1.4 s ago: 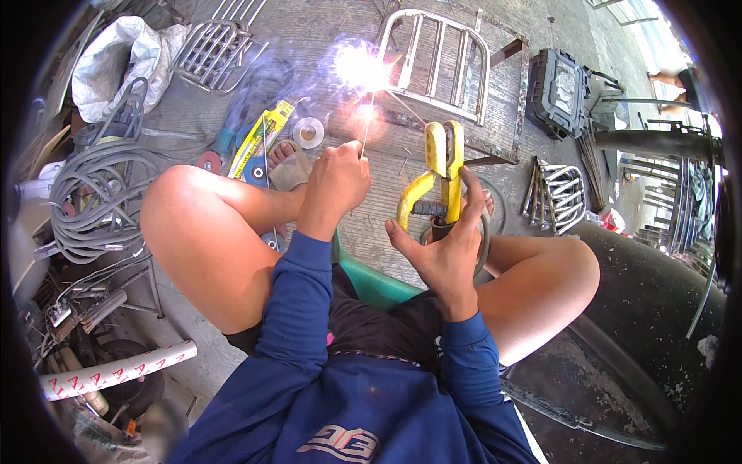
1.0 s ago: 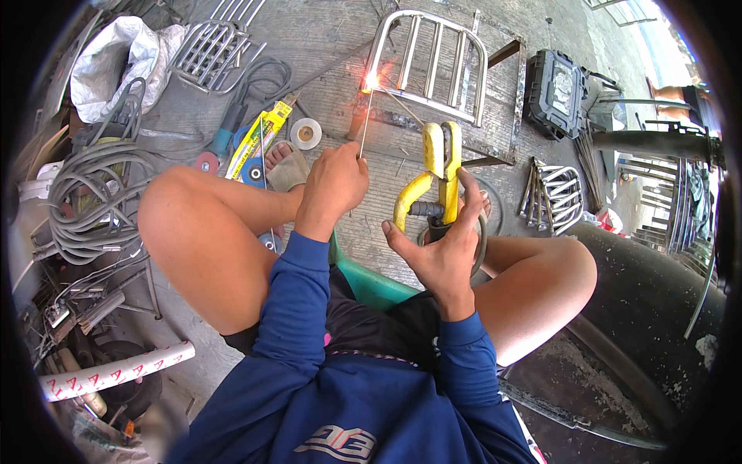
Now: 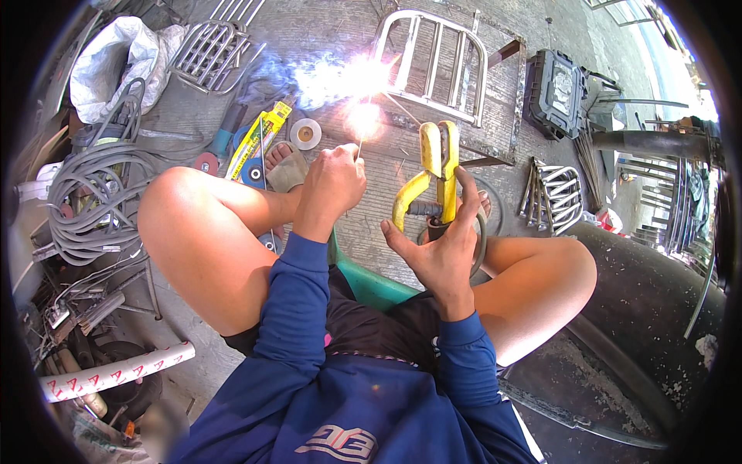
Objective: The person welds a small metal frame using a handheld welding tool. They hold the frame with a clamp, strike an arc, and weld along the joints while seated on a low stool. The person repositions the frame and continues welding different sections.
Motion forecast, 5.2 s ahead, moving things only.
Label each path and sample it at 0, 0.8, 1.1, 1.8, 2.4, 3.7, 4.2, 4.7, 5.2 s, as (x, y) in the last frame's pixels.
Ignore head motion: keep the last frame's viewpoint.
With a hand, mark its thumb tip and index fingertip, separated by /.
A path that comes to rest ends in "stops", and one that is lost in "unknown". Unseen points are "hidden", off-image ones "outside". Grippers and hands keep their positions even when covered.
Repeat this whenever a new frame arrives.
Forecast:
left hand: (358, 159)/(353, 160) (360, 162)/(355, 160) (359, 164)/(353, 162) (354, 181)/(355, 162) (355, 160)/(349, 162) (357, 158)/(351, 161) (354, 183)/(352, 162) (369, 154)/(362, 147) (358, 156)/(351, 163)

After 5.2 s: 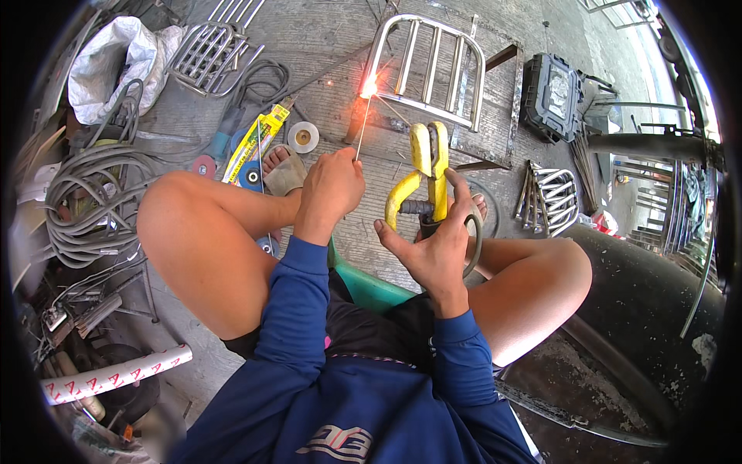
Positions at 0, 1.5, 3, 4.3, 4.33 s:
yellow electrode holder: (429, 183) (427, 183) (494, 195) (503, 178) (498, 172)
thin metal filler rod: (361, 137) (362, 136) (355, 120) hidden hidden
short welding electrode: (394, 111) (394, 111) (514, 113) (569, 141) (571, 142)
left hand: (357, 160)/(350, 167) (357, 161)/(350, 166) (379, 127)/(368, 110) (478, 192)/(463, 133) (480, 194)/(463, 133)
right hand: (381, 225)/(452, 172) (382, 225)/(451, 172) (455, 201)/(525, 183) (488, 179)/(480, 166) (491, 178)/(483, 165)

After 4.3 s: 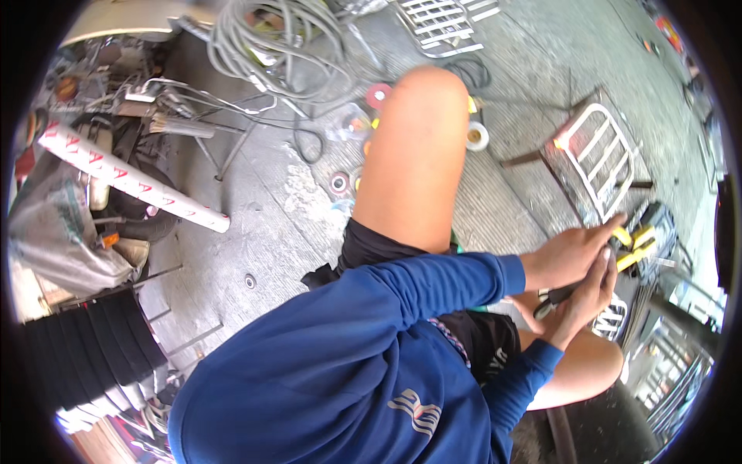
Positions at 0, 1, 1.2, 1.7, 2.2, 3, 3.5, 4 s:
yellow electrode holder: (614, 252) (631, 281) (640, 295) (635, 314) (635, 301) (641, 302) (635, 299) (648, 307)
short welding electrode: (661, 262) (678, 307) (681, 315) hidden hidden hidden hidden hidden
left hand: (600, 256)/(615, 211) outside outside outside outside outside outside unknown
right hand: (606, 254)/(603, 244) (636, 286)/(634, 278) (640, 300)/(639, 292) (641, 315)/(641, 307) (639, 302)/(638, 296) (635, 307)/(634, 298) (644, 303)/(643, 296) (655, 314)/(654, 306)

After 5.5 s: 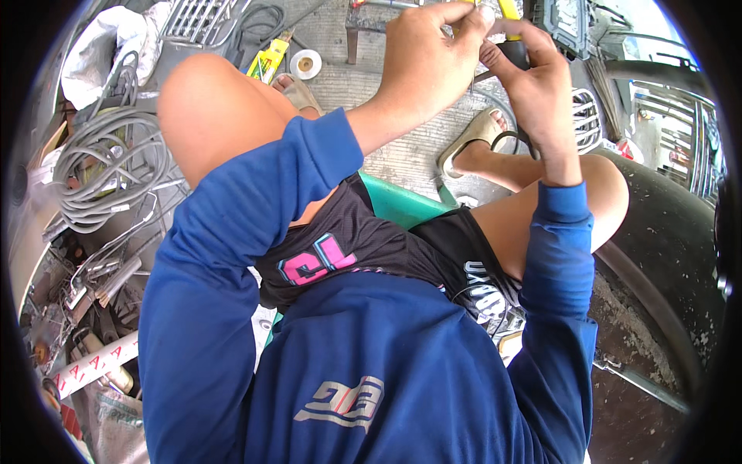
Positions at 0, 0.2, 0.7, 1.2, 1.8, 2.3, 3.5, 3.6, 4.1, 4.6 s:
yellow electrode holder: (508, 23) (548, 36) (567, 55) (429, 56) (423, 67) (422, 66) (418, 68) (417, 68) (416, 68) (436, 60)
thin metal filler rod: hidden (454, 85) (409, 73) (371, 67) (368, 72) (367, 70) (365, 70) (364, 69) (365, 70) (374, 59)
left hand: (486, 15)/(484, 24) (464, 30)/(467, 44) (438, 45)/(442, 54) (378, 80)/(399, 87) (373, 88)/(390, 95) (375, 89)/(390, 96) (372, 93)/(385, 91) (374, 92)/(387, 93) (372, 92)/(385, 91) (382, 78)/(395, 83)
right hand: (480, 44)/(495, 27) (529, 40)/(571, 22) (510, 74)/(578, 43) (383, 109)/(453, 52) (381, 116)/(447, 61) (380, 117)/(444, 65) (380, 116)/(438, 65) (379, 116)/(437, 64) (379, 115)/(437, 63) (391, 105)/(461, 55)

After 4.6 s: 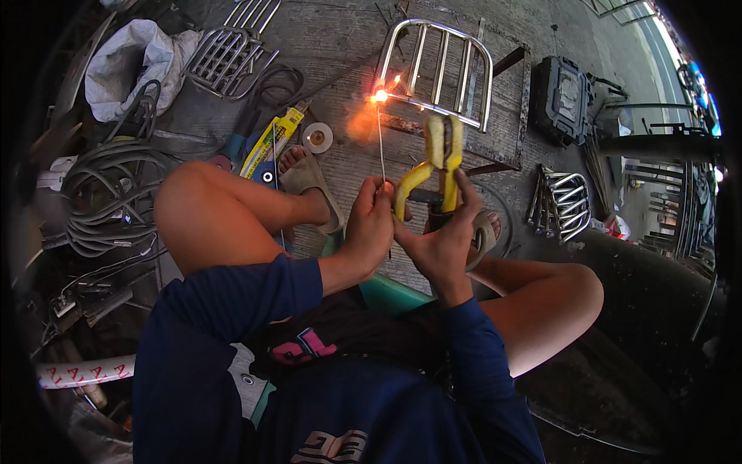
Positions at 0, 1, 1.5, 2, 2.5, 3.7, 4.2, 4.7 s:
yellow electrode holder: (439, 174) (534, 197) (450, 176) (439, 171) (437, 169) (431, 169) stops
thin metal filler rod: (383, 162) (425, 168) (394, 150) (390, 141) (390, 140) (391, 143) stops
left hand: (387, 183)/(399, 188) (429, 176)/(432, 167) (401, 164)/(404, 159) stops
right hand: (393, 214)/(464, 170) (478, 232)/(549, 196) (404, 224)/(472, 172) (397, 221)/(460, 169) (395, 220)/(458, 168) (394, 220)/(450, 168) stops

